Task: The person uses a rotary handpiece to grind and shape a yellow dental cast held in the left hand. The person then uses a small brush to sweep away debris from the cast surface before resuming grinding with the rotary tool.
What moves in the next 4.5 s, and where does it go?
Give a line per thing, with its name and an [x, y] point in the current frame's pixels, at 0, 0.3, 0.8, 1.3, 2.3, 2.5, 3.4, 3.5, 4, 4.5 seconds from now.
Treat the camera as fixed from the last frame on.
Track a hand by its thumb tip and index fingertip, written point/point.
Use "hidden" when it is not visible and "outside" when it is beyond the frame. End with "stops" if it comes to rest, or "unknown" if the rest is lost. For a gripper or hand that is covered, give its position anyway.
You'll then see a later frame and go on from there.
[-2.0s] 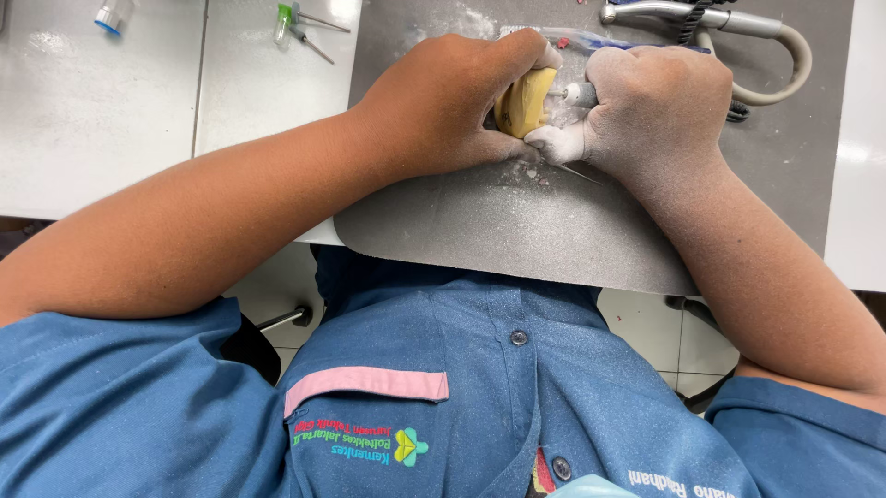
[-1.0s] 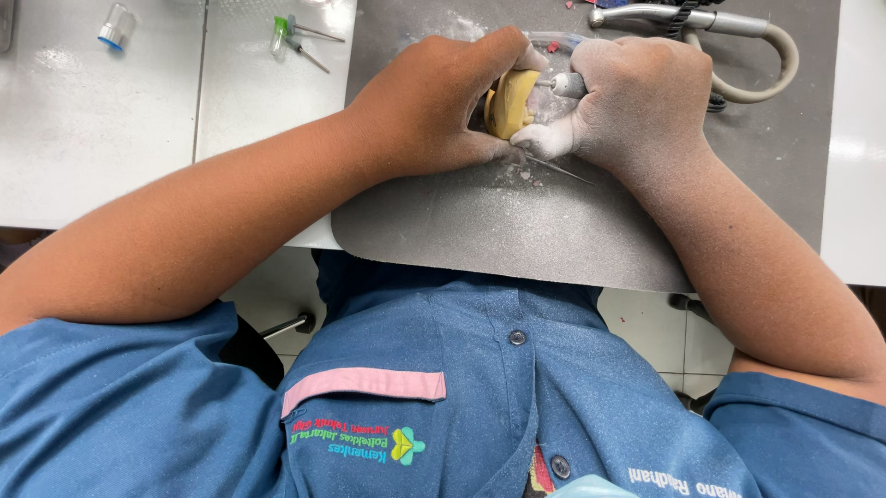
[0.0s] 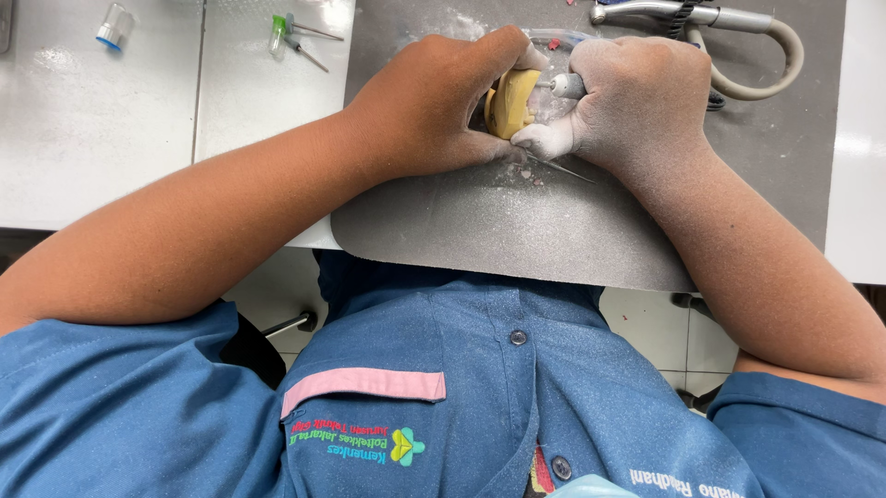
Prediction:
right hand: [513, 153]/[600, 106] [516, 139]/[596, 105] [518, 141]/[603, 103] [512, 146]/[602, 109] [543, 111]/[603, 98] [529, 130]/[603, 103] [512, 144]/[599, 113] [519, 148]/[596, 113] [518, 148]/[602, 112] [513, 143]/[593, 106]

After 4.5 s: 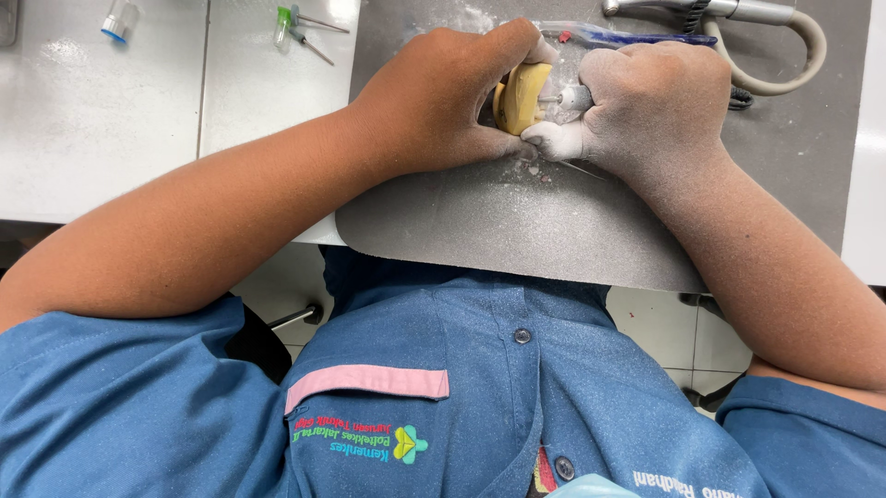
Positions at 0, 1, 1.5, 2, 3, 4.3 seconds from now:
right hand: [520, 139]/[602, 102] [528, 140]/[615, 103] [519, 139]/[614, 108] [522, 114]/[605, 97] [534, 99]/[613, 99] [525, 116]/[611, 97]

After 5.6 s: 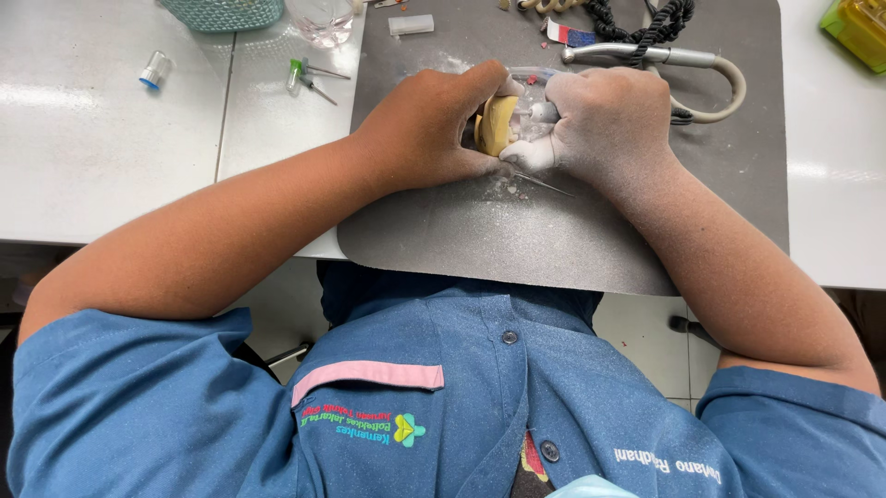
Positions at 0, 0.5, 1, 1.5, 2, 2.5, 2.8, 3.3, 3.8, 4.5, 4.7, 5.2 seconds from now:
yellow dental cast: [497, 125] [497, 125] [497, 126] [497, 125] [498, 125] [507, 94] [519, 102] [497, 120] [481, 111] [531, 135] [510, 150] [485, 138]
gray rotary handpiece with bur: [545, 112] [544, 110] [545, 113] [545, 107] [544, 113] [594, 81] [650, 56] [647, 69] [635, 83] [602, 115] [609, 129] [556, 178]
left hand: [505, 167]/[504, 93] [507, 167]/[504, 93] [505, 167]/[508, 90] [506, 166]/[506, 93] [508, 169]/[507, 92] [518, 136]/[541, 43] [501, 114]/[555, 23] [462, 120]/[538, 77] [485, 77]/[531, 74] [519, 127]/[556, 75] [509, 85]/[545, 83] [459, 31]/[537, 111]
right hand: [500, 137]/[570, 120] [496, 160]/[567, 118] [502, 156]/[566, 123] [504, 133]/[570, 118] [500, 158]/[562, 120] [531, 101]/[589, 106] [603, 59]/[636, 96] [598, 66]/[627, 102] [589, 83]/[615, 104] [544, 131]/[595, 126] [545, 137]/[588, 112] [505, 172]/[527, 124]

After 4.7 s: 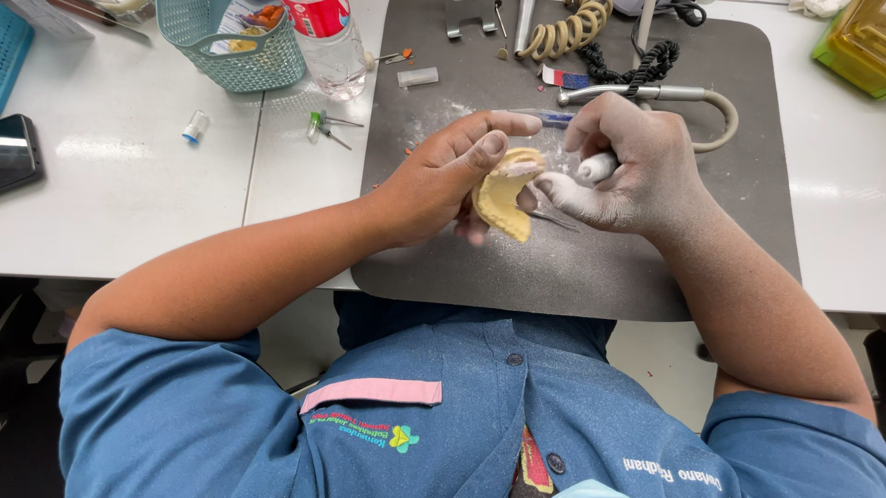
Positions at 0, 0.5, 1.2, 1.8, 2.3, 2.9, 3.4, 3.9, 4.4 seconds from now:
yellow dental cast: [505, 191] [484, 181] [486, 185] [482, 191] [485, 170] [498, 145] [477, 169] [479, 180] [476, 182]
gray rotary handpiece with bur: [599, 167] [554, 214] [566, 219] [562, 235] [566, 211] [580, 196] [572, 208] [557, 181] [538, 181]
left hand: [498, 135]/[537, 129] [452, 92]/[533, 154] [495, 136]/[517, 167] [496, 146]/[520, 176] [478, 115]/[516, 153] [520, 226]/[514, 126] [513, 228]/[513, 151] [521, 226]/[494, 156] [509, 218]/[492, 156]
right hand: [540, 177]/[579, 152] [505, 210]/[523, 166] [517, 205]/[522, 158] [513, 224]/[514, 183] [508, 206]/[541, 178] [515, 193]/[551, 149] [518, 214]/[545, 180] [510, 225]/[566, 183] [491, 218]/[553, 181]

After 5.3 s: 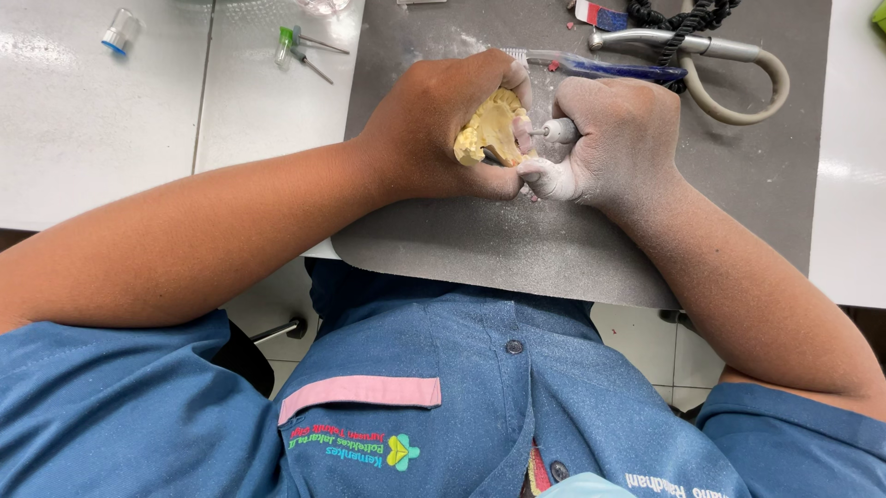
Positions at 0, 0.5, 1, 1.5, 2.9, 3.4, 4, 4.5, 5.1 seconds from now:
right hand: [505, 173]/[570, 134] [505, 166]/[570, 137] [509, 179]/[574, 137] [511, 179]/[573, 139] [516, 183]/[580, 146] [517, 174]/[581, 148] [519, 200]/[587, 143] [507, 151]/[578, 132] [515, 143]/[579, 135]

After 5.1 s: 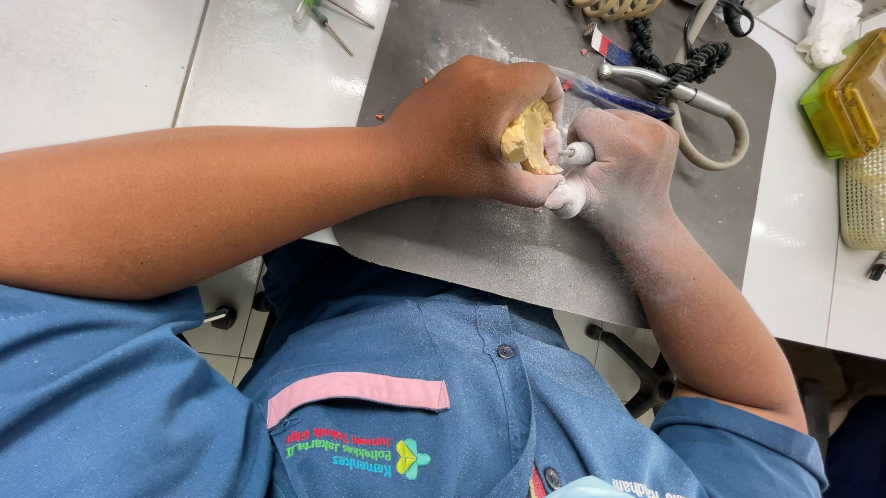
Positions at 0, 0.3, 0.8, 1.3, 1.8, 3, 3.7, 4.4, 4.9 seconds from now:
right hand: [526, 155]/[583, 158] [523, 165]/[584, 156] [531, 181]/[594, 158] [521, 166]/[585, 156] [522, 175]/[586, 158] [520, 154]/[580, 155] [515, 160]/[580, 152] [511, 164]/[576, 153] [516, 197]/[578, 150]

